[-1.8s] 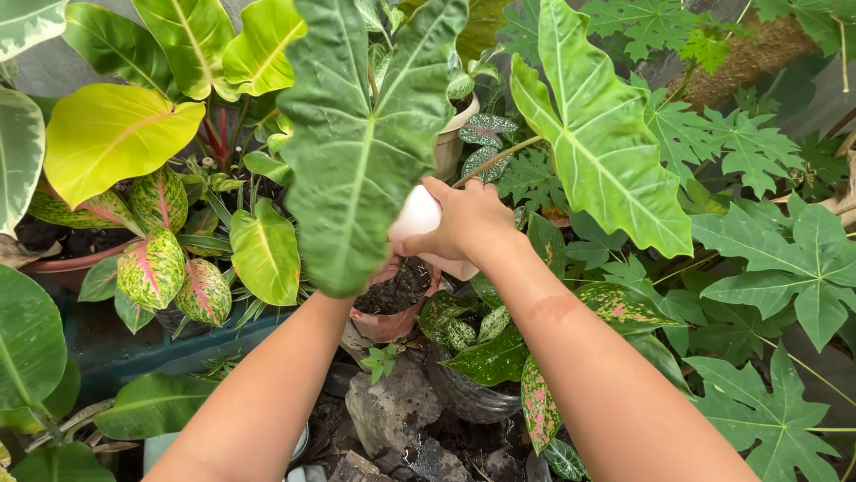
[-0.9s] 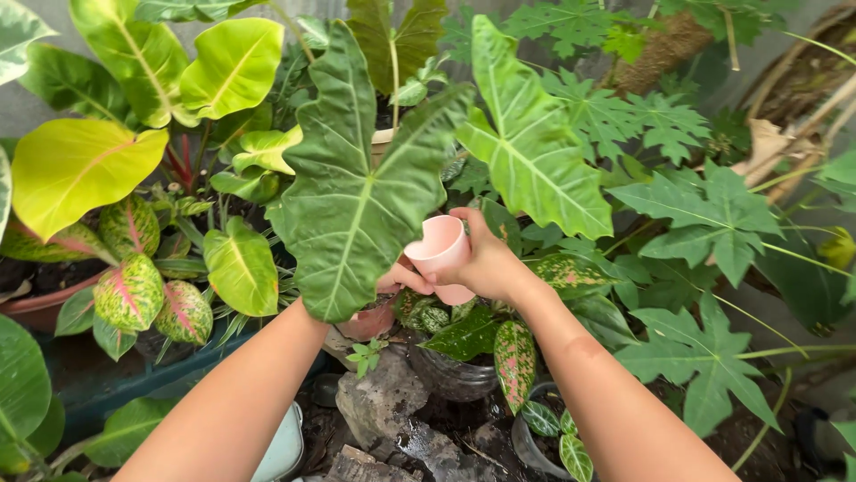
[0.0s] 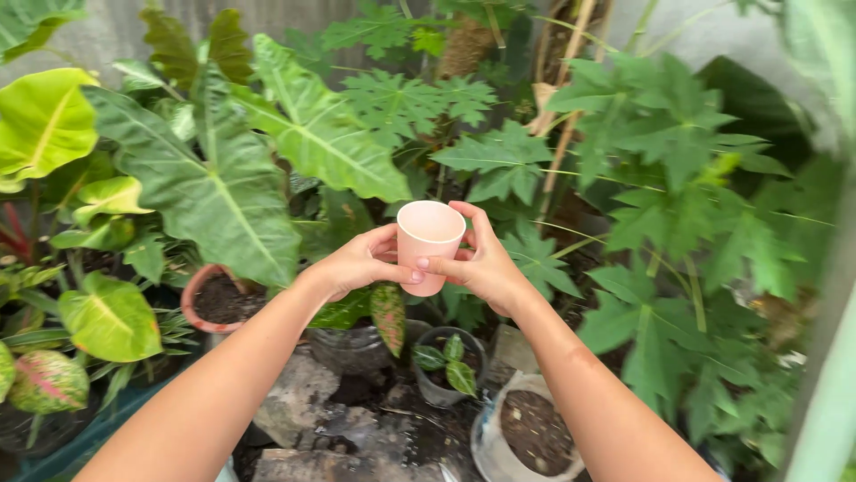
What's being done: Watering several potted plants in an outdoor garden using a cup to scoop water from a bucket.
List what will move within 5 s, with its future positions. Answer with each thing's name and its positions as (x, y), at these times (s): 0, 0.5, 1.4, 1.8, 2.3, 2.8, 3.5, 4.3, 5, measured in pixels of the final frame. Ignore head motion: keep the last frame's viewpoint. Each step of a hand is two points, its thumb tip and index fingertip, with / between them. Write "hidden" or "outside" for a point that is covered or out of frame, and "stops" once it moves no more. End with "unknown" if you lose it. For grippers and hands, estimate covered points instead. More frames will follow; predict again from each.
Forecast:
pink plastic cup: (428, 246) (599, 350) outside outside hidden outside outside outside outside
left hand: (418, 279)/(423, 232) (584, 389)/(577, 316) outside outside outside outside outside outside outside
right hand: (422, 264)/(450, 206) (609, 386)/(629, 298) outside outside unknown

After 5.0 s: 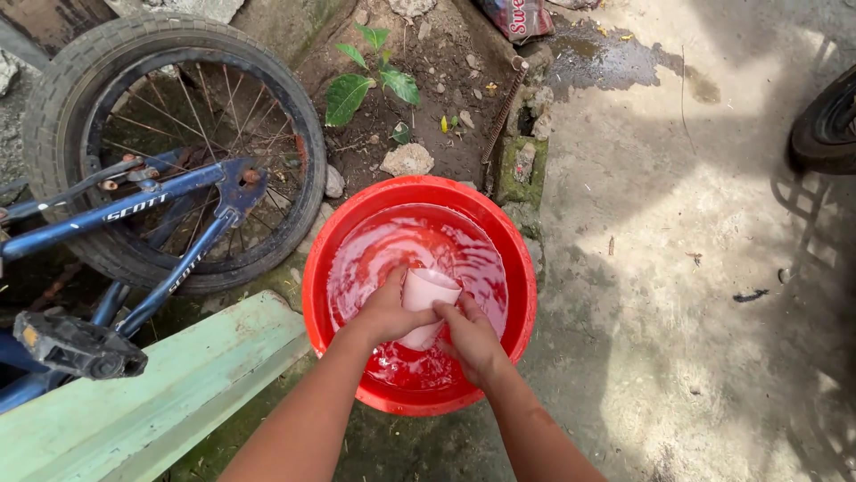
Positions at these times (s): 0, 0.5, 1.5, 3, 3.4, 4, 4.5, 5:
pink plastic cup: (427, 305) (415, 279) hidden hidden hidden hidden hidden hidden
left hand: (440, 319)/(399, 264) (426, 319)/(399, 240) unknown
right hand: (441, 304)/(445, 289) (431, 320)/(444, 264) unknown

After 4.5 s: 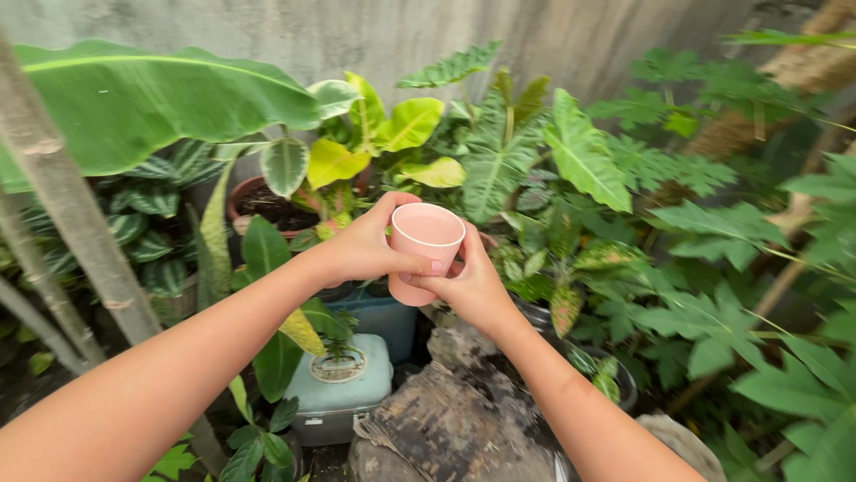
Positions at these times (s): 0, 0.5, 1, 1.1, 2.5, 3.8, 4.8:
pink plastic cup: (424, 250) (379, 221) (291, 235) (282, 235) (254, 254) (265, 244) (261, 236)
left hand: (435, 269)/(422, 204) (390, 233)/(366, 181) (243, 209)/(256, 218) (236, 220)/(249, 227) (231, 278)/(233, 280) (253, 265)/(251, 268) (242, 259)/(241, 261)
right hand: (406, 278)/(435, 218) (370, 244)/(383, 190) (283, 257)/(294, 208) (276, 256)/(286, 209) (260, 277)/(256, 226) (271, 271)/(265, 217) (271, 263)/(253, 208)

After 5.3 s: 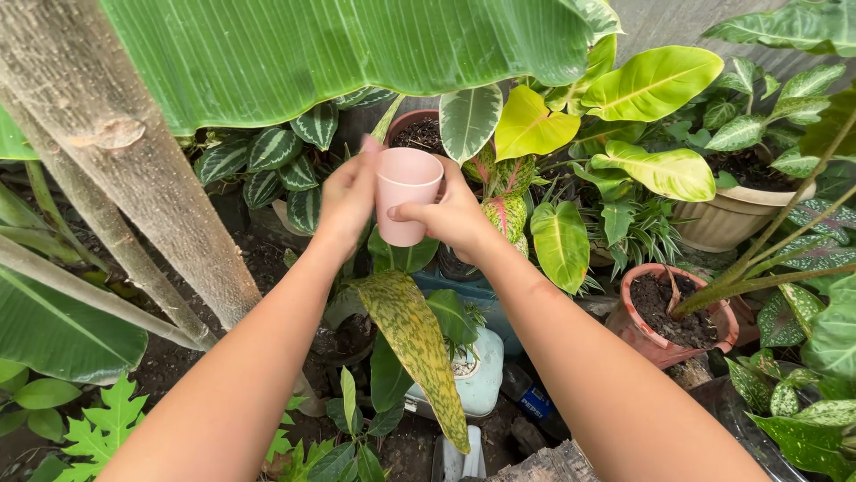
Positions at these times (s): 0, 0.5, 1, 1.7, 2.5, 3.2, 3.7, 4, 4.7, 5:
pink plastic cup: (407, 193) (453, 209) (442, 293) (371, 434) (398, 439) (387, 429) (387, 428) (389, 424) (382, 413) (373, 428)
left hand: (371, 148)/(391, 159) (474, 198)/(449, 151) (458, 283)/(434, 227) (344, 369)/(371, 371) (348, 420)/(342, 396) (336, 407)/(335, 395) (313, 401)/(320, 394) (296, 407)/(303, 402) (304, 419)/(308, 413) (326, 438)/(332, 432)
right hand: (394, 213)/(419, 158) (448, 239)/(467, 169) (434, 335)/(454, 243) (363, 479)/(389, 384) (383, 471)/(419, 409) (384, 465)/(402, 393) (384, 463)/(399, 392) (385, 459)/(400, 390) (380, 447)/(396, 381) (366, 465)/(386, 397)

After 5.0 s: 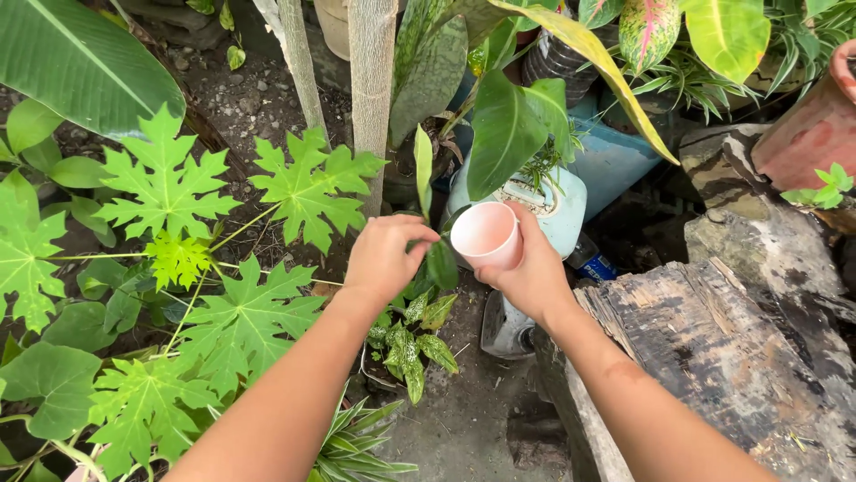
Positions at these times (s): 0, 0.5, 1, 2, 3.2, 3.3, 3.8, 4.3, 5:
pink plastic cup: (488, 238) (476, 307) (467, 330) (502, 305) outside outside hidden hidden hidden
left hand: (426, 247)/(434, 240) (410, 300)/(409, 296) (433, 323)/(438, 315) (483, 350)/(486, 264) outside outside outside unknown
right hand: (478, 277)/(508, 204) (481, 351)/(478, 264) (475, 374)/(457, 291) (503, 352)/(516, 264) outside outside unknown

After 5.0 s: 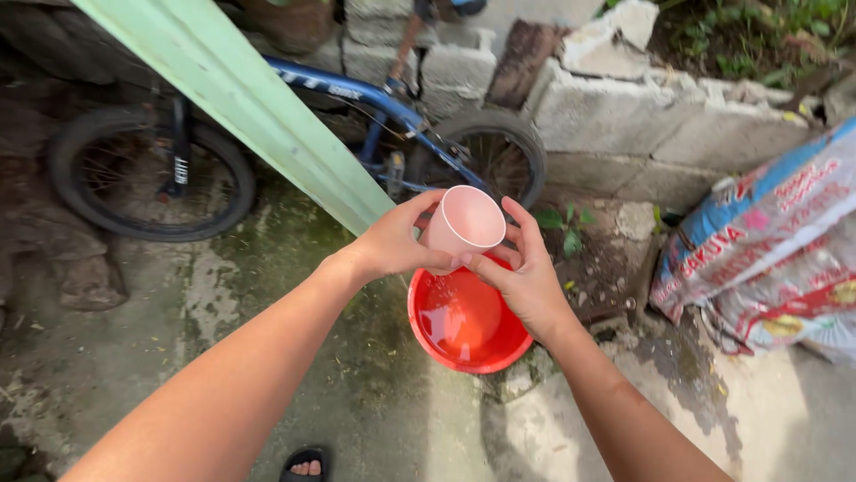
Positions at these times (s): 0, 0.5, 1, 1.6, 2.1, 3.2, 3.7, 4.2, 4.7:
pink plastic cup: (464, 228) (460, 292) (448, 326) (446, 325) (454, 321) (340, 205) (19, 187) outside outside
left hand: (454, 268)/(457, 197) (459, 316)/(452, 267) (449, 341)/(444, 302) (453, 337)/(439, 303) (446, 346)/(442, 299) (353, 241)/(315, 179) (75, 233)/outside outside outside
right hand: (467, 259)/(505, 201) (474, 307)/(481, 291) (461, 333)/(465, 333) (460, 324)/(459, 327) (442, 328)/(454, 328) (318, 240)/(360, 181) outside/(30, 138) outside outside

